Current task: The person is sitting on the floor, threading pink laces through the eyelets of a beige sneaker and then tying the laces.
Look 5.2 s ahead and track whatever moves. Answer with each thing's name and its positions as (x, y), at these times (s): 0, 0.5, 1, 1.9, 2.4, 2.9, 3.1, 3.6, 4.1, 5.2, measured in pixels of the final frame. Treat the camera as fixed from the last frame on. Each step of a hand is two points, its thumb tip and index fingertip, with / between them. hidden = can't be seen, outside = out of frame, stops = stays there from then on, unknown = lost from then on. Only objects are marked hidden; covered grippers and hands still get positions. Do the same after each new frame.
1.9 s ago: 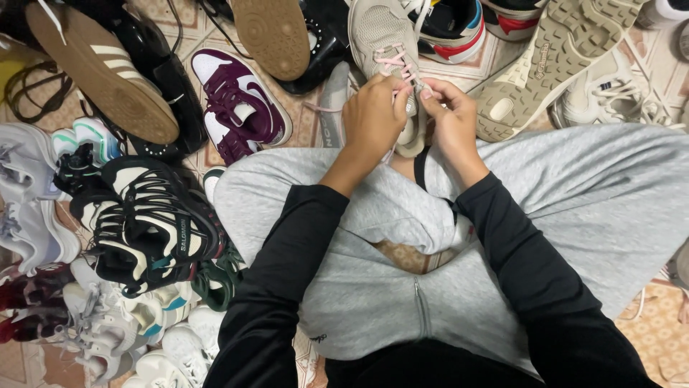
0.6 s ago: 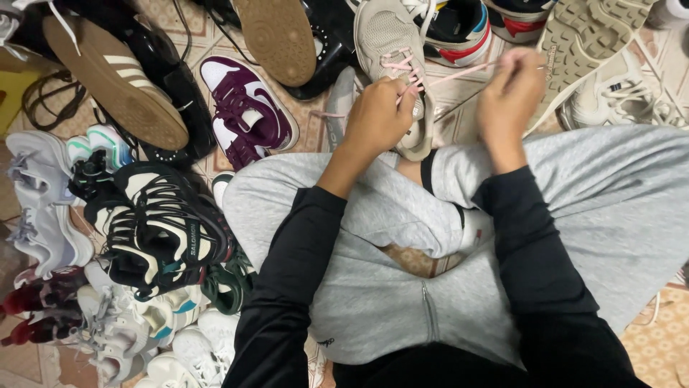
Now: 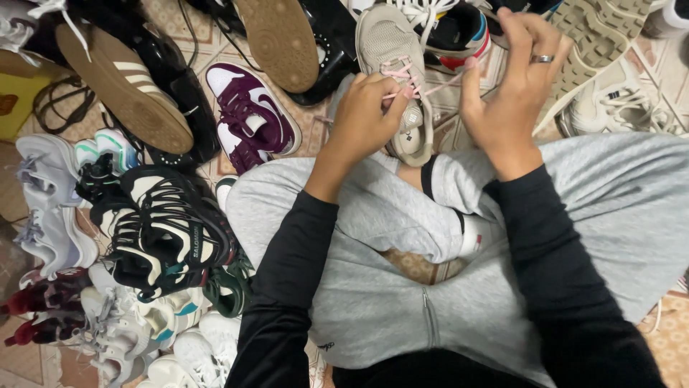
pink shoelace: (406, 82) (405, 88) (409, 86) (408, 80) (410, 81) (407, 84) (405, 80) (414, 81) (408, 110) (390, 100)
left hand: (406, 93)/(396, 107) (392, 89)/(395, 97) (394, 97)/(393, 102) (399, 94)/(396, 100) (409, 119)/(401, 91) (407, 120)/(396, 77) (409, 118)/(385, 72) (419, 108)/(419, 82) (409, 117)/(425, 112) (355, 88)/(368, 129)
right hand: (476, 57)/(496, 14) (433, 105)/(438, 108) (488, 80)/(483, 73) (640, 13)/(645, 14) (652, 18)/(657, 16) (674, 18)/(660, 19) (665, 24)/(652, 14) (578, 85)/(575, 88) (456, 136)/(443, 128) (414, 100)/(393, 100)

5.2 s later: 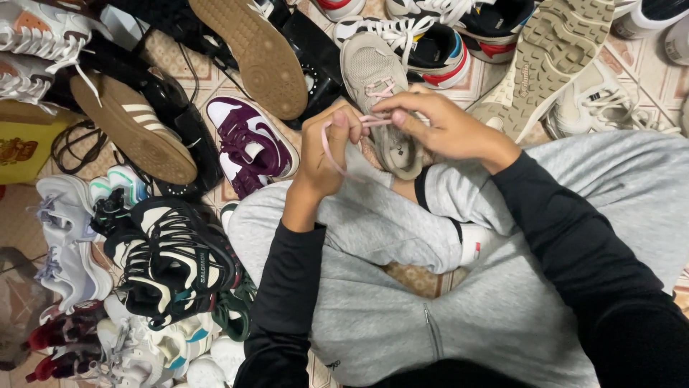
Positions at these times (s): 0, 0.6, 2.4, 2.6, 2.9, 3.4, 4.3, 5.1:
pink shoelace: (372, 119) (392, 102) (393, 100) (399, 98) (390, 101) (388, 100) (388, 102) (387, 108)
left hand: (338, 110)/(354, 146) (304, 83)/(325, 115) (392, 138)/(376, 141) (394, 134)/(374, 143) (388, 134)/(373, 143) (377, 136)/(374, 140) (371, 138)/(375, 126) (365, 143)/(365, 138)
right hand: (396, 117)/(377, 118) (474, 90)/(465, 100) unknown

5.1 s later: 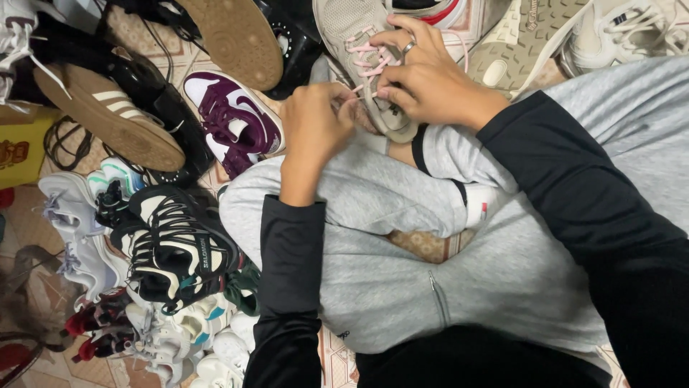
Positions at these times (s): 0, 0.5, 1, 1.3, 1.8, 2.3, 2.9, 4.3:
beige sneaker: (364, 58) (365, 53) (370, 59) (373, 67) (376, 71) (378, 62) (372, 59) (367, 58)
pink shoelace: (368, 65) (365, 74) (365, 92) (370, 100) (370, 101) (372, 86) (372, 84) (365, 65)
left hand: (348, 109)/(348, 104) (325, 121)/(325, 118) (291, 175)/(291, 171) (285, 196)/(284, 191) (247, 230)/(247, 228) (230, 241)/(229, 237) (303, 170)/(294, 146) (361, 109)/(364, 111)
right hand: (387, 94)/(387, 90) (392, 90)/(395, 85) (392, 93)/(399, 88) (391, 90)/(396, 72) (393, 84)/(399, 73) (394, 95)/(399, 64) (386, 94)/(383, 84) (389, 64)/(385, 73)

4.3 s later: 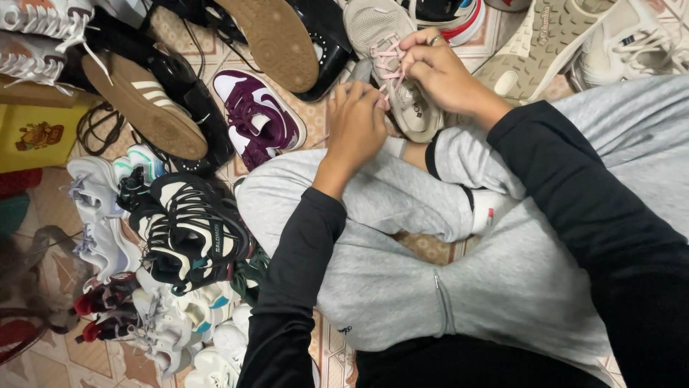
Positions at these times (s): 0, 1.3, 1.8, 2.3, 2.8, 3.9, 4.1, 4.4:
beige sneaker: (390, 63) (386, 52) (391, 54) (394, 60) (396, 61) (395, 64) (391, 62) (393, 77)
pink shoelace: (388, 67) (384, 59) (393, 67) (411, 84) (411, 95) (393, 70) (388, 70) (384, 76)
left hand: (381, 106)/(383, 109) (370, 92)/(361, 86) (364, 136)/(363, 153) (307, 181)/(323, 199) (289, 181)/(288, 172) (398, 93)/(396, 89) (397, 95)/(394, 90) (396, 96)/(394, 94)
right hand: (410, 68)/(405, 76) (411, 83)/(418, 64) (416, 79)/(422, 75) (418, 85)/(424, 76) (414, 90)/(424, 80) (419, 89)/(420, 82) stops

